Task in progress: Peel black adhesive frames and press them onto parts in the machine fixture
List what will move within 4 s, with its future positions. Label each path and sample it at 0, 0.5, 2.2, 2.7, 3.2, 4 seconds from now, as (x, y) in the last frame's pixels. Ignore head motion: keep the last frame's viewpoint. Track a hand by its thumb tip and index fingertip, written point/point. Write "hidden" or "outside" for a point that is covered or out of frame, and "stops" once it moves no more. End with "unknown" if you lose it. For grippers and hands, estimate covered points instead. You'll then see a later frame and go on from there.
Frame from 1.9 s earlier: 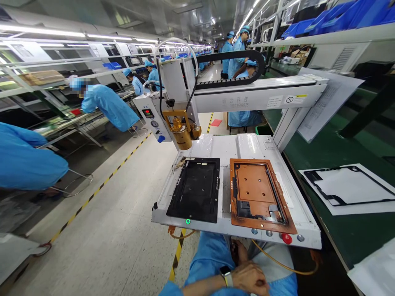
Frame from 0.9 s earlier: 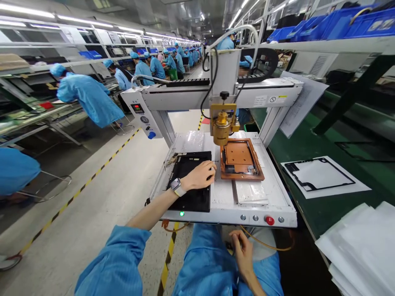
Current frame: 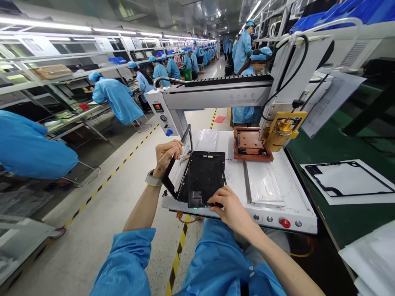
black hinged fixture lid: (178, 163) (190, 165) hidden hidden hidden (173, 161)
black plastic frame: (206, 179) (228, 179) hidden hidden hidden hidden
black plastic frame: (348, 179) (348, 179) (348, 179) (349, 186) (341, 175) (203, 175)
left hand: (178, 146)/(174, 160) (212, 150)/(209, 140) unknown
right hand: (208, 207)/(204, 203) (227, 216)/(222, 215) unknown

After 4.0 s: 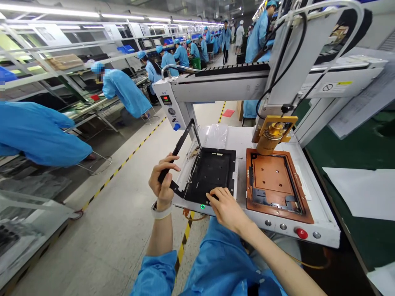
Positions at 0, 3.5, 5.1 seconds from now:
black hinged fixture lid: (181, 159) (234, 185) (234, 185)
black plastic frame: (213, 175) (234, 185) (234, 185)

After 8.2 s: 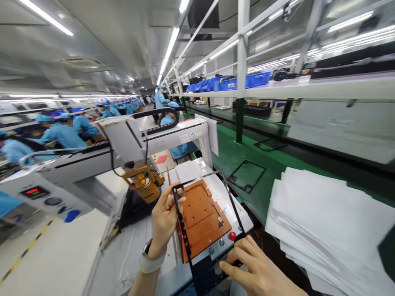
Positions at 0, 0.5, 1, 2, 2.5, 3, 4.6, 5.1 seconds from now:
orange hinged fixture lid: (175, 210) (180, 197) (175, 200) (164, 205) (158, 207) (194, 214) hidden hidden
black plastic frame: (209, 229) (284, 202) outside hidden hidden hidden (362, 199) (362, 199)
black plastic frame: (246, 176) (246, 176) (246, 176) (226, 177) (195, 209) (193, 212) hidden hidden
pile of empty white liner sheets: (327, 230) (327, 230) (327, 230) (327, 230) (327, 230) (321, 225) hidden hidden
left hand: (187, 194)/(178, 184) (198, 208)/(198, 192) unknown
right hand: (230, 269)/(220, 265) (296, 241)/(288, 236) outside (229, 195)/(224, 193) (207, 233)/(200, 235) (262, 234)/(261, 206) unknown

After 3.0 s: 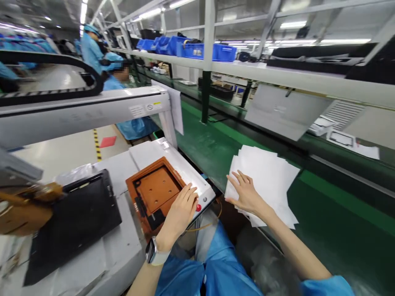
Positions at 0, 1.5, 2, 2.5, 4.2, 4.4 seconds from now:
left hand: (192, 198)/(197, 198) (303, 240)/(306, 232) (299, 242)/(311, 238) (302, 239)/(299, 228) (305, 242)/(297, 226) (305, 241)/(296, 225)

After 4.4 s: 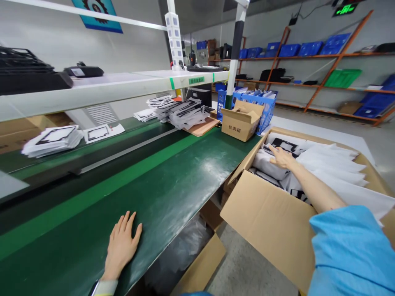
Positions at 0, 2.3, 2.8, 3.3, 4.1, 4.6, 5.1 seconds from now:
stack of black frames with white liners: (276, 160) (291, 147) outside outside outside stops
white liner sheet: hidden (277, 122) (111, 206) outside outside hidden hidden
left hand: (136, 223)/(133, 214) (254, 174)/(264, 176) unknown
right hand: (268, 158)/(268, 147) (311, 136)/(307, 117) outside outside outside unknown

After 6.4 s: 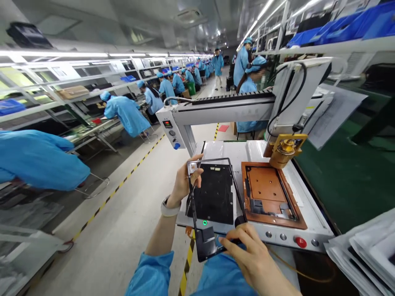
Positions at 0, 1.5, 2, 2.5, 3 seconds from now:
black hinged fixture lid: (194, 181) (286, 202) (286, 202) (212, 182) (179, 173)
black plastic frame: outside outside outside (286, 200) (211, 190)

